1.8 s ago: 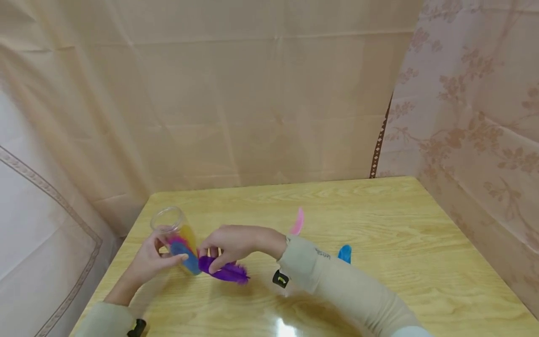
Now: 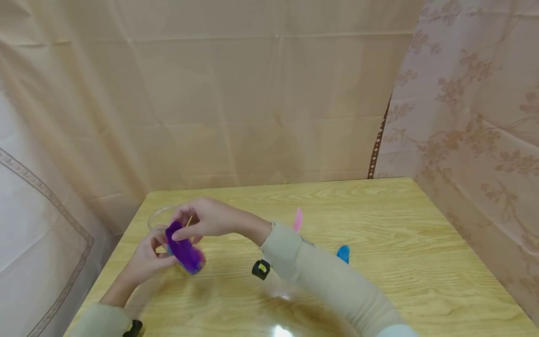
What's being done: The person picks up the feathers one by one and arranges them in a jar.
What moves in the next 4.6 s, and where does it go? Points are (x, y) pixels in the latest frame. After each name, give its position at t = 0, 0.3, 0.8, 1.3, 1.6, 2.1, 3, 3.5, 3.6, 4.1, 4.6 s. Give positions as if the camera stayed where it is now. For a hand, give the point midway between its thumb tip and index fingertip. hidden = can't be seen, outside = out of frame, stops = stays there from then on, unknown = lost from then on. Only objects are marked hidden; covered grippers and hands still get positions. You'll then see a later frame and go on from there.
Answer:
purple feather: (182, 247) (177, 241) (155, 215) (154, 205) (153, 201) (158, 215) (167, 225) (186, 251) stops
left hand: (174, 250) (176, 248) (181, 241) (181, 244) stops
right hand: (175, 237) (169, 229) (152, 199) (149, 191) (147, 187) (148, 202) (154, 211) (154, 209) (154, 209) (157, 204) (203, 184)

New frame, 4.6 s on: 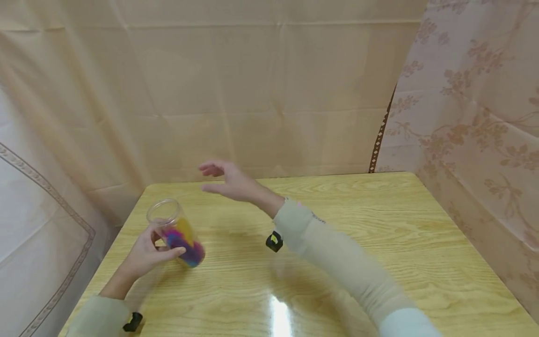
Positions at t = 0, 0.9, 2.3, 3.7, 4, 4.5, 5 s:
pink feather: (297, 216) (297, 216) (296, 217) (298, 215) (299, 216) (300, 216) (288, 207)
right hand: (201, 178) (294, 186) (298, 208) (301, 204) (300, 202) (300, 202) (292, 192)

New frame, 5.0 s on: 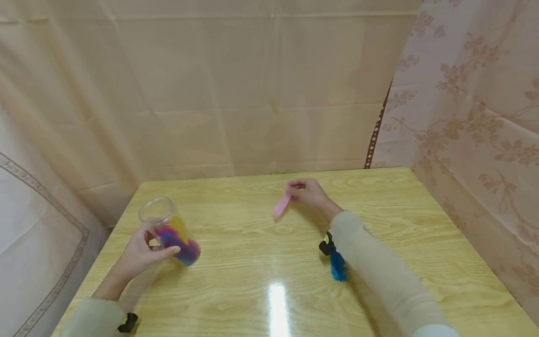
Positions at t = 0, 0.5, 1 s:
pink feather: (283, 204) (267, 198) (249, 195)
right hand: (288, 188) (270, 182) (251, 179)

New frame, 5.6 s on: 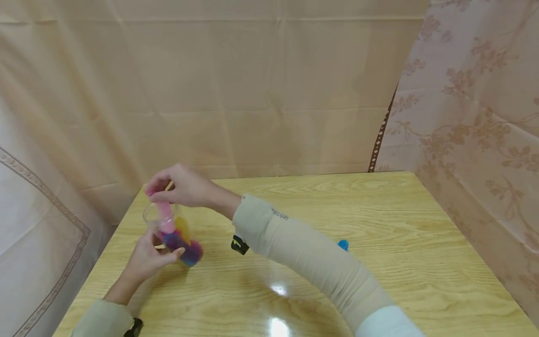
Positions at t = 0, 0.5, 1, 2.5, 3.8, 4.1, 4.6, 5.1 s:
pink feather: (164, 212) (166, 212) (167, 214) (187, 240) stops
right hand: (150, 198) (152, 200) (151, 198) (151, 197) (214, 194) (250, 206) (308, 227) (336, 241)

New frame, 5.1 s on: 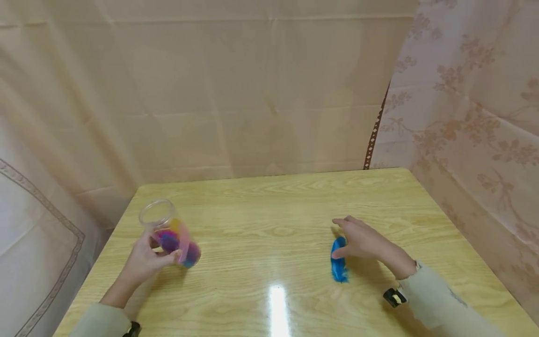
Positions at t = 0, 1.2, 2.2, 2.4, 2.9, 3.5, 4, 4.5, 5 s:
blue feather: (338, 260) (334, 255) (336, 255) (339, 255) (340, 255) (312, 240) (279, 224) (238, 223) (203, 214)
right hand: (332, 238) (336, 249) (337, 251) (339, 251) (341, 252) (310, 241) (272, 223) (233, 220) (198, 205)

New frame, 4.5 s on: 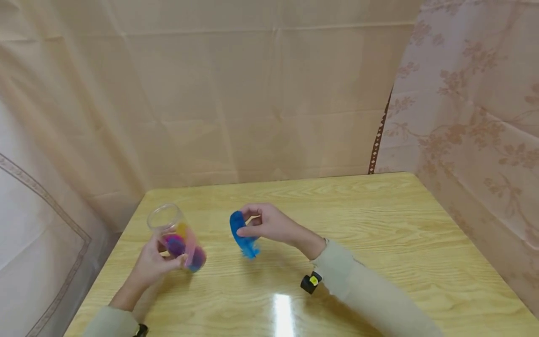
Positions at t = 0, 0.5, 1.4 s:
blue feather: (242, 236) (210, 227) (181, 214)
right hand: (238, 228) (204, 214) (174, 200)

